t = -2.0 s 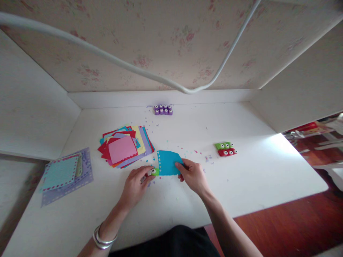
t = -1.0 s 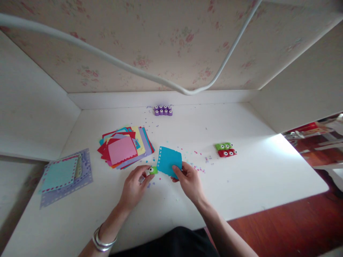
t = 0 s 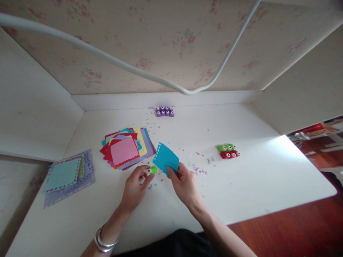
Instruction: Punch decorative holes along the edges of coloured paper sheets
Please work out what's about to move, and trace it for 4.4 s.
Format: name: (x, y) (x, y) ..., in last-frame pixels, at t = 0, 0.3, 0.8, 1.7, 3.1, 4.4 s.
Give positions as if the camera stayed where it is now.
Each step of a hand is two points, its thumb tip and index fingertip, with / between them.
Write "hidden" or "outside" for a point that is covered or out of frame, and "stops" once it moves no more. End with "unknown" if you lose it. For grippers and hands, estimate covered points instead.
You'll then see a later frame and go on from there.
blue paper sheet: (166, 159) (165, 161) (167, 163) (170, 164) stops
green craft punch: (153, 171) (153, 170) (153, 170) (154, 171) (159, 174) (160, 173)
left hand: (153, 174)/(150, 168) (153, 175)/(150, 168) (153, 175)/(150, 168) (153, 175)/(153, 167) (157, 179)/(158, 170) (158, 175)/(161, 171)
right hand: (170, 169)/(170, 172) (169, 171)/(170, 174) (167, 172)/(168, 176) (172, 172)/(171, 172) (174, 175)/(177, 177) (173, 175)/(177, 177)

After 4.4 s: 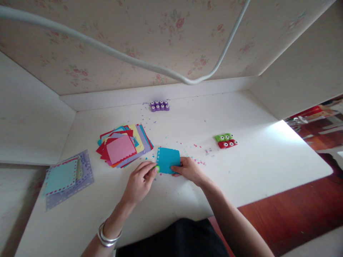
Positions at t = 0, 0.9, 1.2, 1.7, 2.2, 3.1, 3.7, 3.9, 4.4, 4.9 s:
green craft punch: (157, 168) (157, 172) (157, 173) (146, 172) (155, 174) (241, 134) (233, 135) stops
left hand: (155, 170)/(158, 166) (156, 168)/(156, 170) (158, 169)/(156, 172) (148, 174)/(149, 166) (156, 176)/(155, 167) (167, 174)/(169, 166) (166, 173)/(169, 168) stops
right hand: (171, 169)/(175, 170) (172, 170)/(175, 172) (172, 170)/(175, 172) (175, 169)/(177, 170) (183, 161)/(179, 153) (242, 133)/(242, 131) (231, 128)/(227, 133) (231, 129)/(228, 135) (223, 132)/(221, 138) (199, 129)/(195, 130)

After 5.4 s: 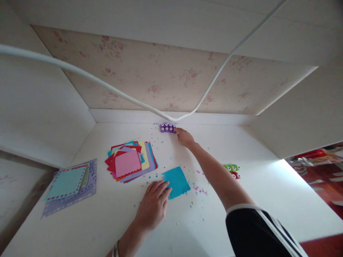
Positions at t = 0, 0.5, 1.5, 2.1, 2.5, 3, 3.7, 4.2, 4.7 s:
blue paper sheet: (176, 182) (176, 182) (183, 182) (178, 182) (176, 184) (175, 187) (175, 189) stops
purple craft punch: (175, 131) (174, 154) (162, 191) (161, 185) stops
left hand: (166, 197)/(173, 190) (164, 189)/(167, 181) (159, 195)/(164, 183) (160, 190)/(159, 182) (160, 190)/(159, 183) (160, 189)/(160, 182) (162, 189)/(161, 183) (162, 190)/(161, 182) (162, 183)/(164, 183)
right hand: (179, 135)/(174, 129) (177, 155)/(174, 153) (188, 181)/(189, 181) (183, 183)/(184, 189) (181, 186)/(182, 192) (180, 188)/(181, 194) (179, 190)/(180, 195) stops

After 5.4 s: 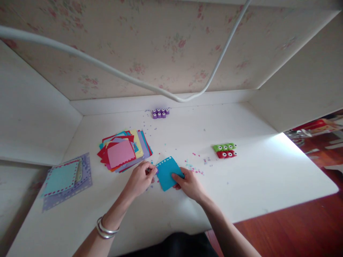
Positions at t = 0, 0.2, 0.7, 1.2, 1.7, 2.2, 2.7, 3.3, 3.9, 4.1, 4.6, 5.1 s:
blue paper sheet: (169, 173) (171, 172) (172, 171) (171, 171) (171, 171) (171, 171) (174, 175) (173, 179) (173, 169) (168, 172) (166, 173) (165, 174)
purple craft punch: (154, 171) (153, 171) (152, 173) (182, 166) (216, 141) stops
purple craft punch: (155, 116) (155, 116) (155, 116) (155, 116) (155, 116) (155, 116) (154, 116) (154, 154) (152, 178) (152, 179) (150, 174) (150, 174)
left hand: (157, 168)/(156, 172) (154, 168)/(155, 171) (153, 177)/(154, 169) (167, 182)/(167, 169) (160, 181)/(163, 175) (158, 145)/(160, 142) (151, 121)/(157, 117) (157, 156)/(155, 151) (154, 183)/(154, 171) (153, 182)/(155, 174) (150, 177)/(151, 170) (151, 177)/(151, 170)
right hand: (173, 174)/(175, 179) (175, 173)/(177, 178) (181, 171)/(180, 159) (187, 167)/(183, 163) (217, 141)/(217, 140) (191, 156)/(192, 151) (184, 171)/(186, 167) (181, 179)/(185, 170) (179, 171)/(182, 175) (175, 171)/(178, 177) (172, 171)/(176, 178) (171, 172)/(175, 180)

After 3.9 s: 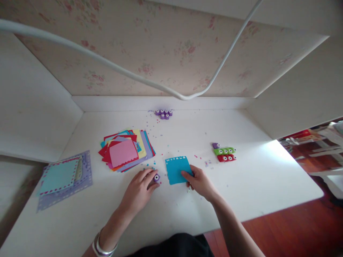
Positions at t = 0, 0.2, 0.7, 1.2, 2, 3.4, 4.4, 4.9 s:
blue paper sheet: (178, 170) (174, 173) (172, 174) stops
purple craft punch: (156, 178) (156, 180) (155, 174) (155, 174) (156, 174) (156, 171) (157, 172) (152, 172)
left hand: (158, 184)/(158, 172) (157, 183)/(159, 175) (154, 178)/(155, 171) (155, 178)/(155, 171) (156, 178)/(156, 170) (158, 173)/(159, 169) (158, 169)/(156, 174) (151, 171)/(153, 171)
right hand: (183, 172)/(185, 177) (180, 172)/(182, 179) (176, 172)/(179, 180) (176, 174)/(178, 181) (173, 175)/(175, 181) (173, 174)/(175, 182) (172, 175)/(173, 183) (175, 174)/(176, 181)

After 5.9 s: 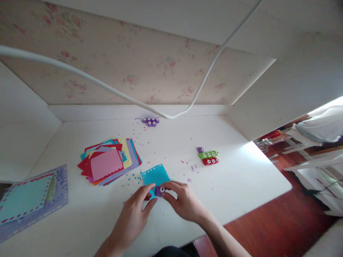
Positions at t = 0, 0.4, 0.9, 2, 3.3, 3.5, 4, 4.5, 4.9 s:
blue paper sheet: (156, 179) (156, 179) (156, 179) (165, 175) (161, 167) (160, 167) (159, 169) stops
purple craft punch: (159, 191) (212, 146) (206, 149) stops
purple craft punch: (150, 124) (150, 124) (150, 124) (146, 126) (145, 170) stops
left hand: (155, 199)/(155, 185) (148, 197)/(151, 190) (147, 196)/(150, 191) (146, 132)/(148, 132) (144, 174)/(147, 167) stops
right hand: (164, 192)/(158, 189) (214, 147)/(215, 146) (209, 146)/(209, 146) (173, 176)/(175, 179) (168, 168)/(167, 173) (168, 168)/(167, 173) (166, 170)/(164, 172) stops

